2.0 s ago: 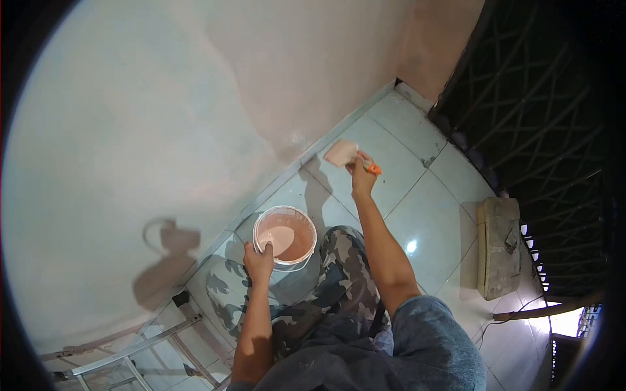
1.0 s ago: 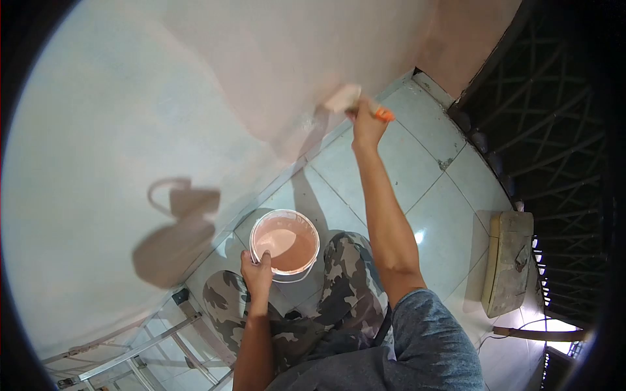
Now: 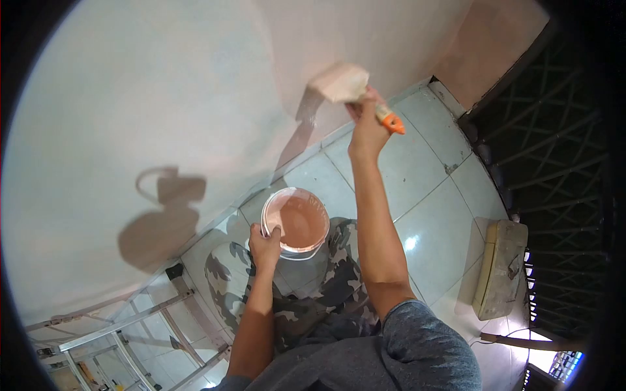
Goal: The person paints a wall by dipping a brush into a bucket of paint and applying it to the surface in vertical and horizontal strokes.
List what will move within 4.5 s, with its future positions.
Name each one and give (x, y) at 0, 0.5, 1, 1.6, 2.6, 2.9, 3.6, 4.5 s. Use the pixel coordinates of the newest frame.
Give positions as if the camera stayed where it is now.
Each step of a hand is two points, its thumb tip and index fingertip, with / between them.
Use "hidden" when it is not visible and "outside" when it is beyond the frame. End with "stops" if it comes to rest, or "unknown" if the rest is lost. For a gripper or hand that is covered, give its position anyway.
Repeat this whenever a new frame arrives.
white bucket of pink paint: (295, 222) (295, 223) (296, 223) (295, 223) (296, 227) (298, 228) (294, 225) (280, 211)
wide paintbrush with orange-tipped handle: (358, 93) (338, 147) (344, 86) (324, 141) (347, 198) (345, 158) (379, 140) (351, 234)
left hand: (277, 227)/(267, 233) (277, 229)/(266, 234) (277, 229)/(267, 232) (278, 230)/(267, 232) (276, 226)/(263, 225) (280, 228)/(268, 233) (276, 226)/(266, 232) (262, 224)/(256, 221)
right hand: (369, 96)/(367, 90) (342, 146)/(342, 141) (361, 89)/(358, 83) (327, 135)/(330, 133) (352, 198)/(353, 191) (348, 156)/(350, 150) (394, 148)/(393, 137) (367, 239)/(363, 219)

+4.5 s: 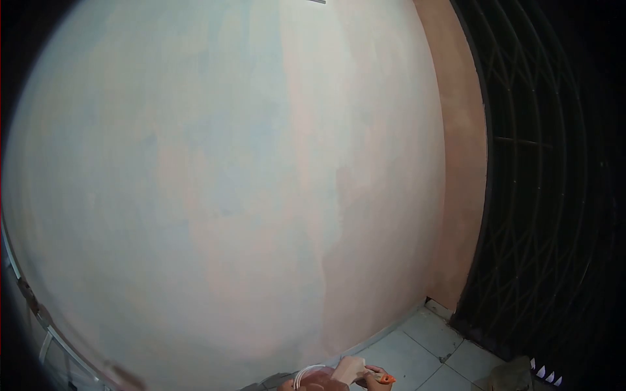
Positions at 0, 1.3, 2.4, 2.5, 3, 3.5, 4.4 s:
white bucket of pink paint: (315, 379) (322, 387) (324, 376) (324, 376) (322, 377) (319, 374) (281, 370)
wide paintbrush with orange-tipped handle: (360, 372) (322, 385) (364, 371) (364, 367) (361, 364) (358, 271) (363, 262)
left hand: (301, 385)/(297, 383) (302, 384)/(297, 384) (304, 375)/(303, 374) (302, 375)/(302, 374) (299, 374)/(297, 371) (292, 372)/(291, 371) (253, 365)/(254, 363)
right hand: (368, 372)/(366, 366) (319, 387)/(327, 387) (378, 370)/(373, 367) (380, 365)/(374, 362) (374, 367)/(367, 361) (371, 275)/(367, 270) (369, 258)/(370, 256)

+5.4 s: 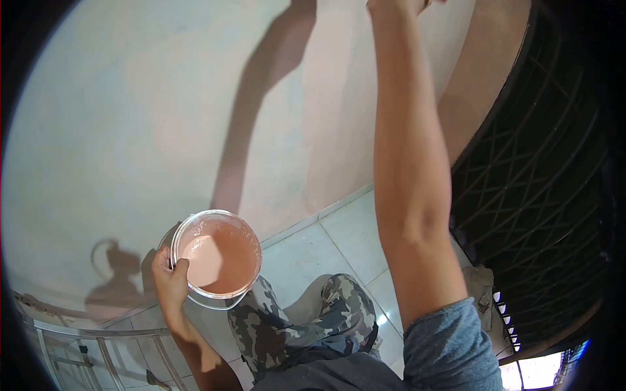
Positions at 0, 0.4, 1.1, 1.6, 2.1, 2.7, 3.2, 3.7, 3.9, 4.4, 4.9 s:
white bucket of pink paint: (216, 255) (199, 264) (184, 274) (177, 279) (174, 278) (175, 278) (176, 281) (144, 268) (121, 265) (69, 227) (56, 175)
wide paintbrush with orange-tipped handle: (346, 161) (338, 178) (330, 174) (357, 97) outside outside (372, 135) outside (396, 31) outside (406, 76)
left hand: (181, 262)/(180, 255) (165, 272)/(165, 266) (153, 285)/(151, 285) (147, 286)/(144, 287) (146, 289)/(145, 286) (148, 288)/(143, 291) (145, 290)/(143, 290) (107, 276)/(103, 276) (82, 273)/(76, 271) (25, 222)/(23, 219) (24, 166)/(26, 157)
right hand: outside (345, 171)/(344, 171) (338, 177)/(337, 173) (363, 89)/(360, 89) (398, 1)/(396, 1) outside (381, 125)/(379, 126) outside (413, 34)/(405, 36) outside (414, 67)/(410, 71)

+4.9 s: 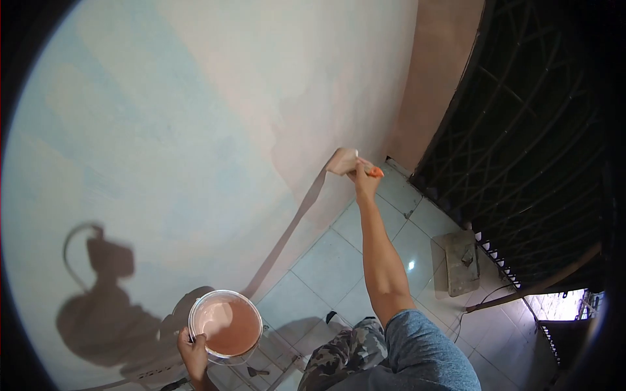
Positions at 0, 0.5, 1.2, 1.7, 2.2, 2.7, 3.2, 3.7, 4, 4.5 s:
white bucket of pink paint: (226, 326) (233, 316) (242, 306) (244, 305) (239, 310) (224, 321) (211, 323) (209, 324) stops
wide paintbrush with orange-tipped handle: (353, 166) (360, 74) (380, 71) (364, 145) (350, 44) (333, 62) (342, 130) (318, 25) (313, 133) (303, 17)
left hand: (202, 334)/(200, 331) (205, 326)/(204, 321) (213, 318)/(209, 317) (212, 318)/(212, 317) (209, 328)/(209, 323) (197, 331)/(197, 328) (186, 331)/(183, 323) (185, 334)/(183, 326) stops
right hand: (357, 157)/(356, 155) (376, 80)/(370, 76) (394, 75)/(385, 74) (369, 136)/(365, 137) (371, 50)/(361, 47) (340, 55)/(340, 55) (353, 124)/(349, 122) (341, 28)/(331, 25) (327, 130)/(324, 126) (308, 9)/(312, 10)

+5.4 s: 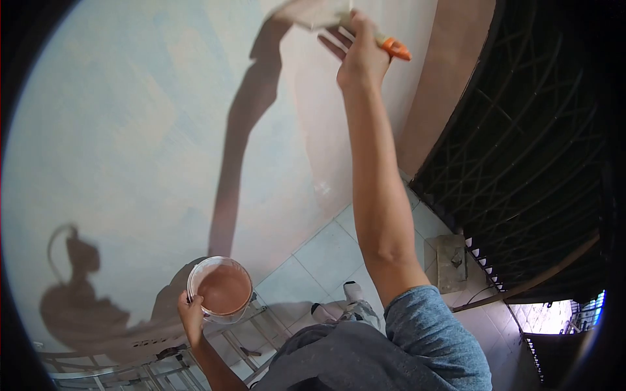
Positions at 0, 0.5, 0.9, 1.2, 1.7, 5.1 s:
white bucket of pink paint: (220, 288) (221, 289) (222, 285) (233, 285) (242, 276) hidden
wide paintbrush with orange-tipped handle: (342, 22) (346, 164) (389, 66) (377, 95) (392, 33) hidden
left hand: (198, 298)/(196, 293) (199, 297)/(197, 293) (202, 298)/(200, 295) (209, 294)/(209, 292) (219, 289)/(218, 288) unknown
right hand: (356, 25)/(352, 26) (352, 156)/(350, 155) (402, 71)/(398, 67) (386, 94)/(383, 93) (397, 26)/(392, 28) unknown

